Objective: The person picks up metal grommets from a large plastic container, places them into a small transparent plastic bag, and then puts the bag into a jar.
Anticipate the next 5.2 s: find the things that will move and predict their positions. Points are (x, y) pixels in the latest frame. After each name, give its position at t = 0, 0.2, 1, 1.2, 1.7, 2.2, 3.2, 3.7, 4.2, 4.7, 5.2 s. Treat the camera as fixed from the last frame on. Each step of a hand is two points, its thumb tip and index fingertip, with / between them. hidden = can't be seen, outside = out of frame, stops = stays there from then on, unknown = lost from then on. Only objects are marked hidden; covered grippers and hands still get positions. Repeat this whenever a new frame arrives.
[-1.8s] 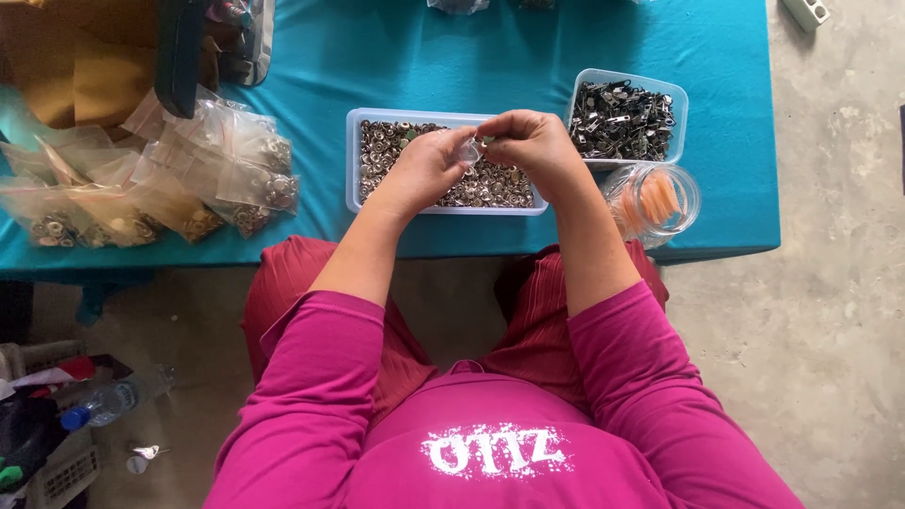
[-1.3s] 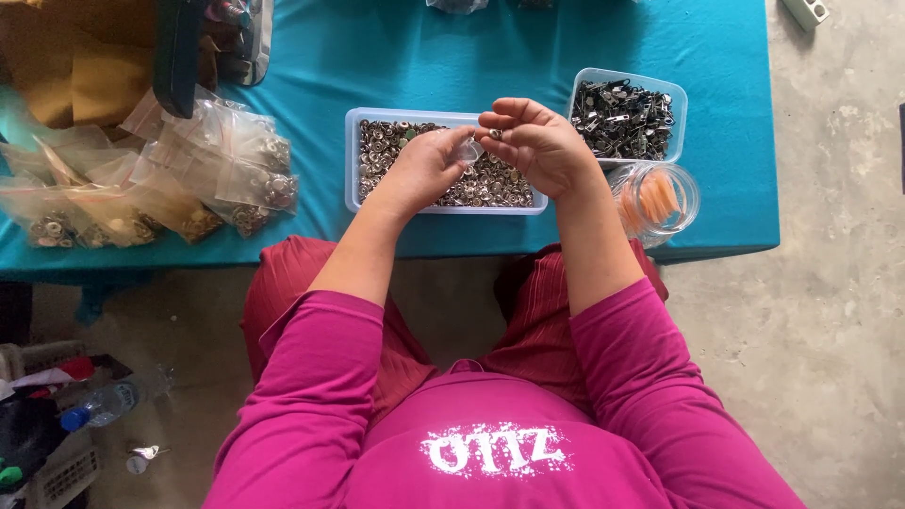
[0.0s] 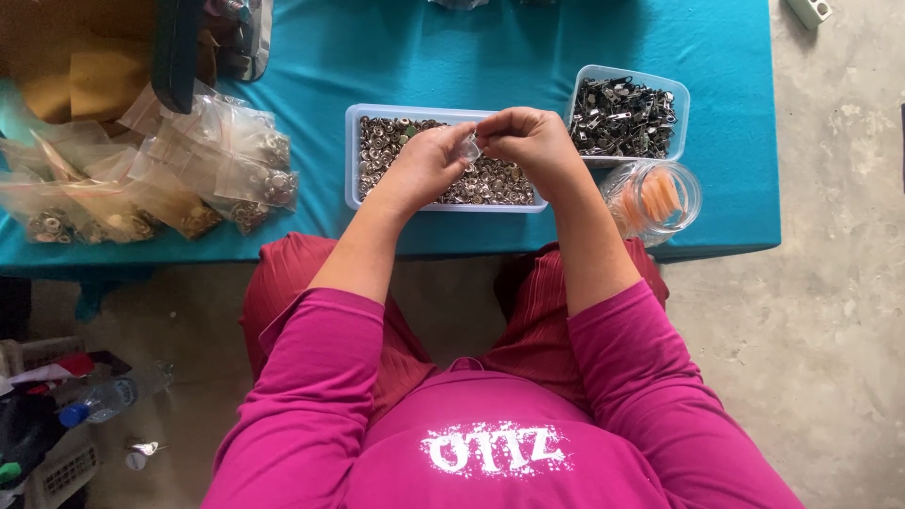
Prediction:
small clear zip bag: (468, 148) (469, 147) (472, 146) (470, 147) (471, 148) (472, 145) (461, 155) (469, 140) (465, 148) (300, 130) (230, 135)
left hand: (468, 164)/(478, 126) (469, 164)/(480, 126) (468, 164)/(480, 128) (467, 164)/(479, 129) (468, 166)/(482, 127) (466, 159)/(476, 117) (466, 142)/(472, 91) (489, 155)/(496, 126) (466, 146)/(471, 136) (279, 124)/(299, 121) (276, 130)/(218, 107)
right hand: (485, 146)/(478, 124) (484, 145)/(477, 122) (495, 137)/(477, 120) (496, 135)/(473, 120) (493, 136)/(473, 101) (486, 130)/(478, 109) (479, 130)/(483, 137) (485, 121)/(495, 124) (472, 140)/(483, 130) (532, 162)/(532, 144) (679, 187)/(682, 183)

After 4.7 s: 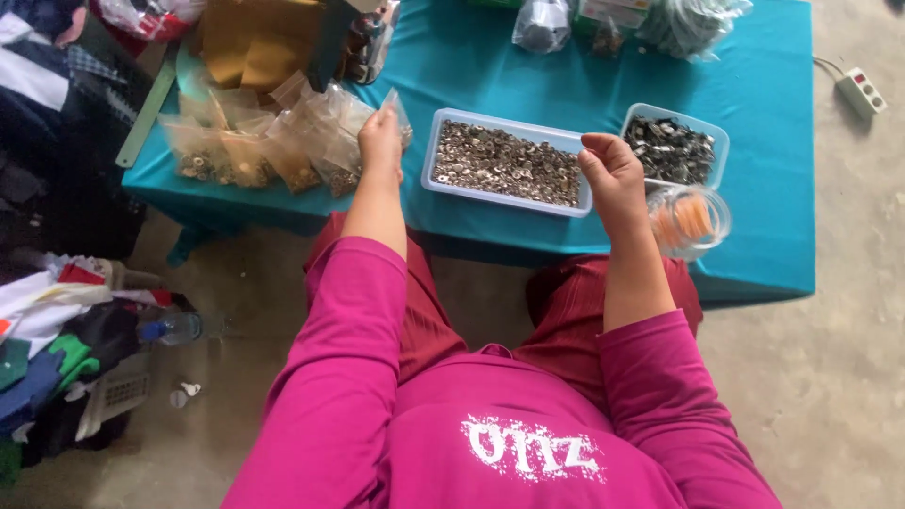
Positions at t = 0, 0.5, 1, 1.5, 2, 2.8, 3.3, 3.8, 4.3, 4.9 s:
small clear zip bag: (394, 122) (341, 120) (359, 137) stops
small clear zip bag: hidden hidden hidden hidden (587, 153) (584, 157) (554, 171) (563, 160) (560, 137) (551, 174)
small empty clear zip bag: hidden hidden hidden hidden (591, 150) (592, 156) (721, 167) (695, 213) stops
left hand: (388, 105)/(400, 109) (379, 116)/(343, 92) (454, 125)/(426, 82) (493, 139)/(483, 101) (567, 178)/(572, 104) (591, 189)/(599, 127) (585, 140)/(588, 111) (556, 122)/(584, 120) (569, 140)/(571, 139) (563, 178)/(571, 171)
right hand: (581, 153)/(582, 140) (708, 208)/(712, 207) (700, 213)/(698, 217) (711, 216)/(714, 220) (605, 141)/(605, 147) (601, 135)/(599, 151) (756, 170)/(753, 180) (693, 209)/(720, 214) (579, 135)/(578, 125) (553, 175)/(536, 177)

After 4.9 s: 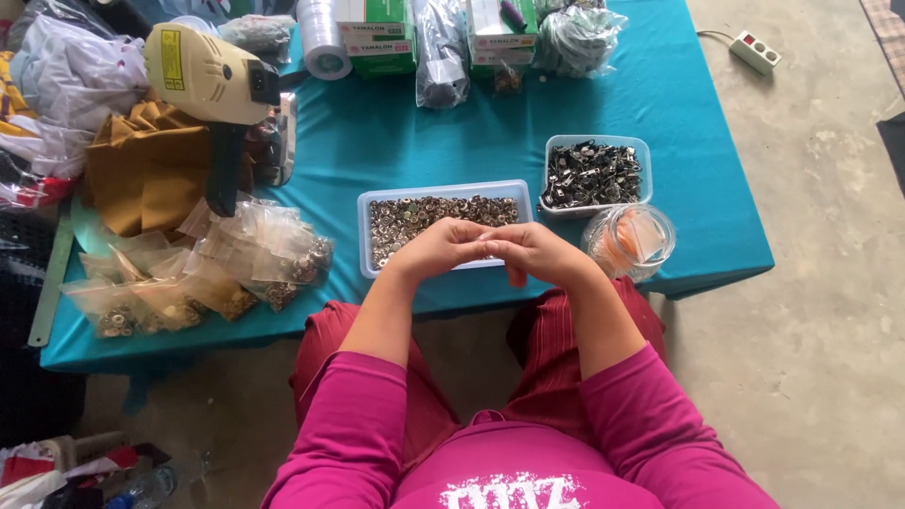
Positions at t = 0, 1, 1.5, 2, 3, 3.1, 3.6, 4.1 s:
small clear zip bag: (488, 243) (453, 264) (414, 192) (402, 189) (420, 200) (423, 202) (431, 202) (436, 207)
left hand: (500, 247)/(507, 234) (482, 263)/(472, 255) (406, 174)/(412, 152) (392, 168)/(397, 151) (443, 203)/(426, 175) (446, 207)/(431, 181) (449, 215)/(436, 190) (456, 220)/(445, 200)
right hand: (489, 245)/(475, 249) (478, 208)/(474, 263) (458, 226)/(444, 216) (459, 242)/(460, 236) (496, 231)/(490, 228) (478, 245)/(479, 226) (475, 235)/(462, 233) (471, 209)/(468, 205)

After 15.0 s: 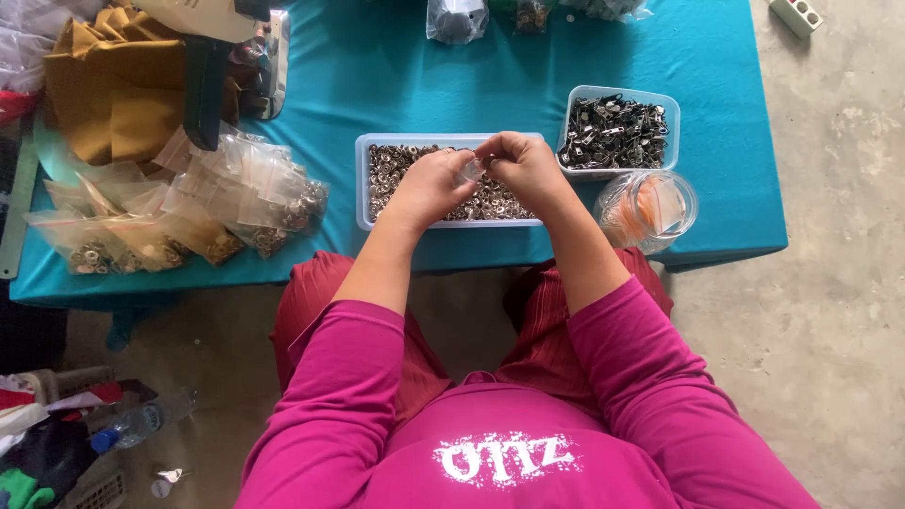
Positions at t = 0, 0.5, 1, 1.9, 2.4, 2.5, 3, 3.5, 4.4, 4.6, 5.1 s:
small clear zip bag: (471, 168) (471, 169) (450, 149) (449, 151) (461, 162) (467, 165) (474, 170) stops
left hand: (475, 185)/(478, 160) (475, 184)/(477, 159) (460, 164)/(456, 137) (460, 162)/(453, 137) (471, 177)/(470, 152) (472, 181)/(473, 157) (481, 187)/(480, 158) stops
right hand: (495, 165)/(475, 150) (500, 163)/(478, 149) (463, 217)/(453, 181) (501, 168)/(491, 151) (500, 163)/(495, 143) (505, 159)/(500, 137) (497, 165)/(492, 144) (497, 168)/(490, 146) stops

